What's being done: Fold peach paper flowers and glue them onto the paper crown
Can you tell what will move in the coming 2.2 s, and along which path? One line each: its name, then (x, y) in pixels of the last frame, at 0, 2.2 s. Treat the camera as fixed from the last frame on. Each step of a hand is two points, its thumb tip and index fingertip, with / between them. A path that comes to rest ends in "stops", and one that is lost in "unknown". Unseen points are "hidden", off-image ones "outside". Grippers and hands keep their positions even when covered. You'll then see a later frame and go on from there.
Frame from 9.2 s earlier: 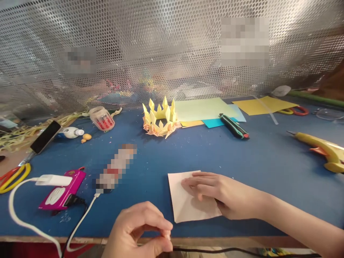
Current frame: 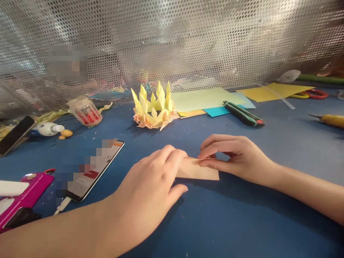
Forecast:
peach paper square: (196, 169) (201, 189)
right hand: (201, 165)/(199, 163) (213, 183)/(203, 189)

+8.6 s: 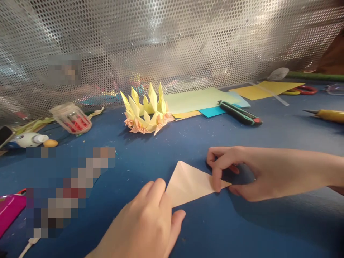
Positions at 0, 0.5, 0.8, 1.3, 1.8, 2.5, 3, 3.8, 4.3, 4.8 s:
peach paper square: (191, 183) (191, 171) (194, 169) (202, 171) (208, 188) (202, 185) (198, 183) (190, 198) (193, 203) (193, 206)
right hand: (233, 192)/(218, 190) (207, 181)/(214, 180) (209, 171)/(220, 177) (220, 169)/(228, 188) (210, 170)/(209, 151) (211, 207)/(194, 172) (204, 194)/(200, 174) (195, 184)/(193, 188) (195, 195)/(196, 196) (195, 191)/(195, 197)

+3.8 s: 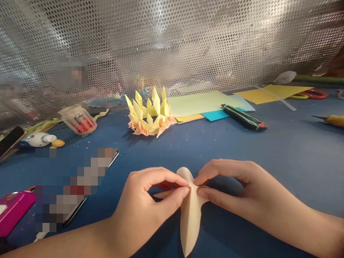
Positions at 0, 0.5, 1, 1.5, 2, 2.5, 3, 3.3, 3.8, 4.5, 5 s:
peach paper square: (191, 202) (193, 207) (193, 210) (194, 213) (194, 204) (190, 199) (197, 204) (190, 193) (198, 204) (175, 168) (177, 171)
left hand: (183, 187)/(191, 193) (186, 192)/(193, 199) (184, 193)/(192, 201) (187, 198)/(194, 204) (189, 204)/(196, 197) (194, 200)/(196, 202) (194, 199)/(194, 208) (194, 190)/(190, 200) (194, 200)/(196, 215) (177, 167)/(180, 170) (174, 162)/(183, 186)
right hand: (196, 189)/(194, 192) (196, 199)/(197, 200) (196, 195)/(196, 202) (196, 198)/(200, 206) (194, 198)/(199, 196) (193, 197)/(196, 197) (192, 189)/(200, 197) (187, 193)/(193, 190) (195, 190)/(199, 198) (173, 165)/(186, 171) (179, 163)/(187, 173)

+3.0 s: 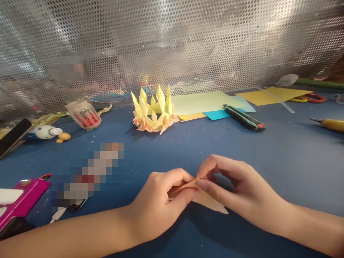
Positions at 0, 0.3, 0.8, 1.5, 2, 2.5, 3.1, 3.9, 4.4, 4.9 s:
peach paper square: (199, 192) (193, 183) (200, 192) (179, 161) (181, 164) (189, 168) (192, 167) (184, 169) (177, 165) (176, 164)
left hand: (196, 188)/(195, 197) (196, 181)/(192, 189) (196, 190)/(198, 202) (181, 160)/(183, 164) (179, 156)/(186, 177) (182, 168)/(195, 169) (182, 162)/(192, 162) (189, 169)/(188, 176) (180, 157)/(184, 173) (179, 155)/(180, 150)
right hand: (195, 179)/(201, 187) (191, 183)/(195, 181) (198, 180)/(201, 187) (178, 158)/(189, 164) (183, 157)/(190, 166) (188, 155)/(192, 162) (189, 152)/(193, 158) (193, 159)/(188, 158) (188, 179)/(177, 175) (189, 178)/(177, 173)

